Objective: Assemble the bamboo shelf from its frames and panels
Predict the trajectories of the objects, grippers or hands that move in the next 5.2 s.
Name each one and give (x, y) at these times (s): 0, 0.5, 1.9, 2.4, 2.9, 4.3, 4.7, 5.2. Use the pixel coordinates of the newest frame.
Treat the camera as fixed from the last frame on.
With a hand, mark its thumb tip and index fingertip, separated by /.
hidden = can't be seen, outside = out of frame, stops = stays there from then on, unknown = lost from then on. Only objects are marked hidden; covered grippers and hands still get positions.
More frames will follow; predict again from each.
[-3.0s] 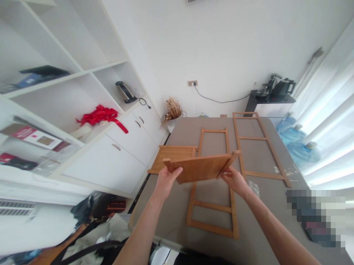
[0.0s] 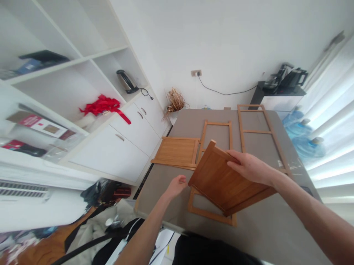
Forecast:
bamboo shelf panel: (228, 184) (210, 185) (205, 187) (206, 183) hidden (220, 180) (222, 177) (229, 171)
left hand: (188, 185)/(188, 181) (187, 191)/(189, 193) (194, 194)/(195, 191) (201, 188)/(200, 178) unknown
right hand: (230, 163)/(223, 156) (208, 174)/(203, 168) (207, 181)/(202, 175) (213, 181)/(209, 179) (257, 182)/(241, 173) (245, 181)/(244, 182) (240, 191)/(233, 190) (233, 191)/(233, 188)

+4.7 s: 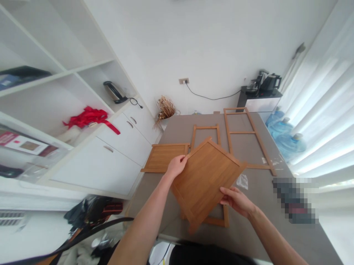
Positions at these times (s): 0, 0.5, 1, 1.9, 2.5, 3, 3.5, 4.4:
bamboo shelf panel: (206, 179) (213, 173) (227, 160) (228, 158) (237, 160) (233, 159) (231, 158) (224, 167)
bamboo shelf panel: (165, 158) (165, 158) (164, 157) (160, 152) (169, 141) (179, 142) (181, 148) (177, 153)
left hand: (186, 159)/(187, 161) (173, 172)/(174, 173) (167, 166)/(167, 171) (157, 160)/(155, 160) (161, 148)/(160, 147) (162, 149)/(167, 148) (160, 150)/(164, 150) (170, 151)/(179, 156)
right hand: (221, 190)/(216, 190) (216, 192)/(217, 189) (226, 176)/(228, 173) (228, 171)/(231, 170) (237, 174)/(239, 172) (235, 177)/(236, 175) (233, 177)/(233, 175) (232, 181)/(233, 179)

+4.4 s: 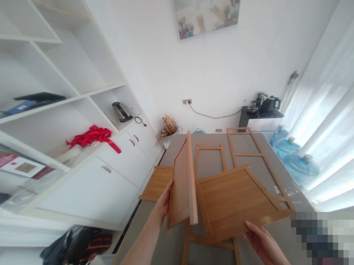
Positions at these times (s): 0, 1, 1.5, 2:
bamboo shelf panel: (236, 203) (242, 185) (235, 202) (229, 214)
bamboo shelf panel: (182, 183) (161, 186) (165, 184) (169, 184)
left hand: (175, 181)/(184, 187) (149, 192)/(148, 198) (158, 191)/(157, 195) (163, 194)/(163, 196)
right hand: (248, 224)/(248, 221) (251, 210)/(248, 210) (247, 223)/(244, 222) (247, 239)/(241, 235)

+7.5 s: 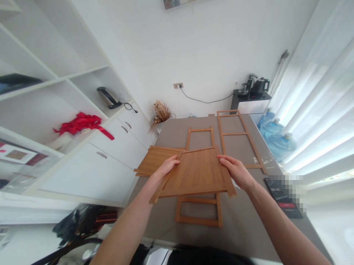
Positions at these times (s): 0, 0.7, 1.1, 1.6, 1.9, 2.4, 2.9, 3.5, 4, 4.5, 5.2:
bamboo shelf panel: (196, 172) (203, 166) (209, 162) (214, 168) (214, 170) (203, 169) (199, 174) (190, 183) (189, 182) (189, 174) (187, 155)
right hand: (221, 160)/(217, 157) (228, 171)/(224, 164) (224, 166)/(225, 175) (225, 170)/(223, 165) (225, 171)/(223, 166) (220, 178)/(223, 182) (218, 180)/(222, 187) (216, 188)/(219, 195) (215, 189)/(218, 196) (215, 185)/(215, 188) (221, 151)/(222, 153)

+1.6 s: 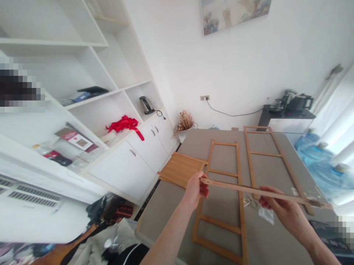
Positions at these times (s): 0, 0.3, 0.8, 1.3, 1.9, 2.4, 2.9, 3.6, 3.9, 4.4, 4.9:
bamboo shelf panel: (252, 191) (252, 193) (235, 189) (230, 192) (219, 200) (218, 198) (221, 190) (218, 169) (222, 167) (235, 180) (244, 203)
bamboo ladder-like side frame: (268, 159) (268, 159) (268, 159) (268, 159) (268, 159) (268, 159) (268, 159) (267, 155) (272, 146) (258, 113) (242, 114)
left hand: (204, 174)/(206, 178) (203, 174)/(206, 178) (198, 177)/(204, 192) (198, 180)/(203, 193) (198, 191)/(200, 203) (196, 189)/(195, 199) (197, 172)/(198, 168) (195, 155)/(197, 158) (200, 153)/(202, 156) (208, 163)/(210, 165) (208, 179)/(210, 178)
right hand: (266, 196)/(260, 189) (266, 197)/(260, 190) (256, 203)/(258, 209) (254, 205)/(257, 215) (251, 214)/(254, 224) (250, 215)/(253, 225) (250, 210)/(250, 214) (251, 171)/(251, 172) (264, 157)/(263, 159) (314, 110)/(305, 114) (322, 98)/(313, 109)

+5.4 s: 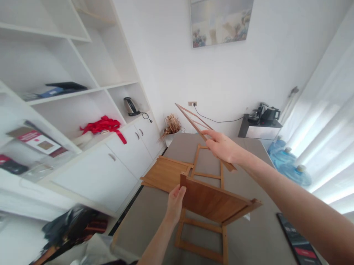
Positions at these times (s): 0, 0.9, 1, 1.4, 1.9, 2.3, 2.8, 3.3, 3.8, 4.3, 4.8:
bamboo shelf panel: (213, 201) (204, 221) (204, 220) (198, 223) (189, 233) (187, 233) (187, 232) (180, 232) (194, 236) (200, 231) (202, 234)
bamboo ladder-like side frame: (202, 132) (201, 140) (203, 151) (202, 172) (189, 166) (185, 170) (186, 168) (191, 163) (191, 136) (195, 114) (194, 136)
left hand: (186, 188)/(190, 187) (174, 203)/(180, 200) (174, 203)/(180, 199) (174, 206)/(180, 202) (167, 216)/(175, 209) (166, 218)/(174, 210) (166, 218)/(174, 211) (164, 215)/(170, 208) (166, 211)/(172, 202) (169, 207)/(174, 201) (170, 206)/(173, 205)
right hand: (208, 143)/(200, 135) (205, 153)/(200, 143) (203, 164)/(196, 157) (189, 184)/(184, 183) (168, 172)/(168, 173) (166, 175)/(167, 176) (165, 176)/(166, 176) (167, 175)/(168, 174) (187, 138)/(189, 128) (242, 135)/(233, 134) (234, 160)/(227, 158)

